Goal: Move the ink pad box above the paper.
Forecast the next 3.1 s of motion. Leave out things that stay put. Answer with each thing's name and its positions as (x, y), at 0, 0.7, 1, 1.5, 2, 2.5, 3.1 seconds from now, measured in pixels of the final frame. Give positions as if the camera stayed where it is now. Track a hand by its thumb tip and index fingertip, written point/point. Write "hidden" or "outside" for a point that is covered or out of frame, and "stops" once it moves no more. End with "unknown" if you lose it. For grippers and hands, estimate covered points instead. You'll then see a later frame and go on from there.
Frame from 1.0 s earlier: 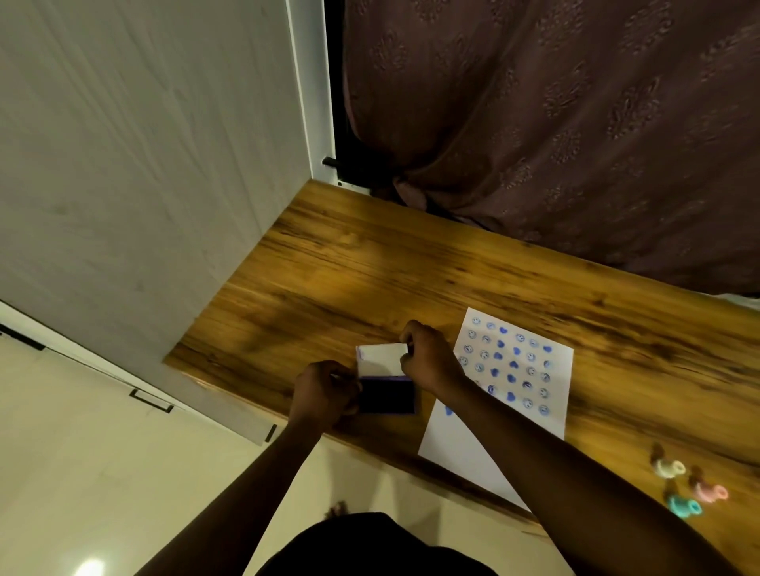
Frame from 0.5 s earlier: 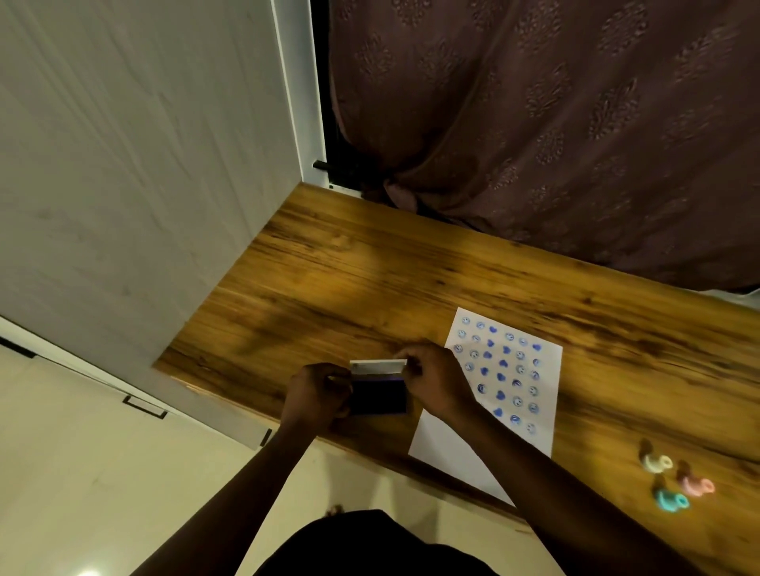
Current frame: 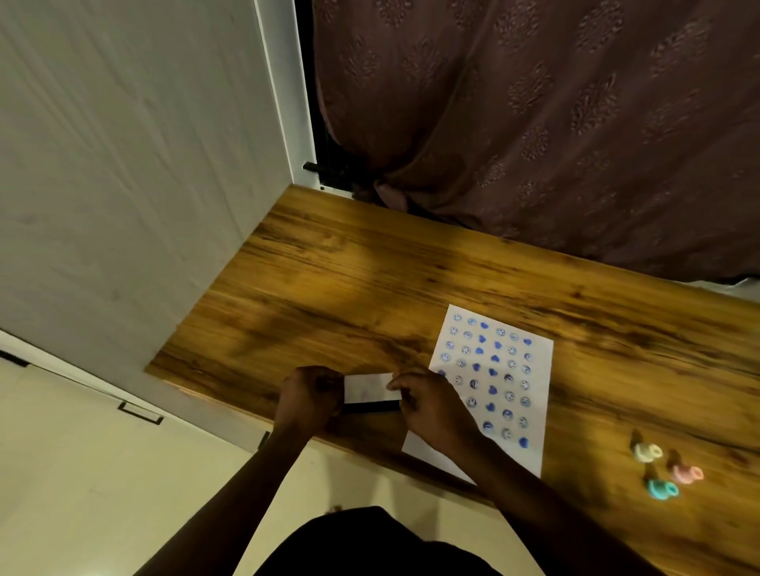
ink pad box with white lid: (372, 393) (372, 394) (371, 394) (429, 368) (568, 384) (618, 396) (616, 396)
left hand: (334, 391)/(339, 383) (343, 400)/(339, 390) (345, 400)/(341, 390) (400, 375)/(395, 360) (531, 379)/(528, 360) (589, 390)/(580, 375) (588, 389)/(582, 378)
right hand: (403, 398)/(388, 385) (392, 393)/(394, 376) (394, 393)/(397, 380) (458, 371)/(463, 356) (603, 401)/(604, 388) (658, 413)/(654, 403) (646, 411)/(649, 402)

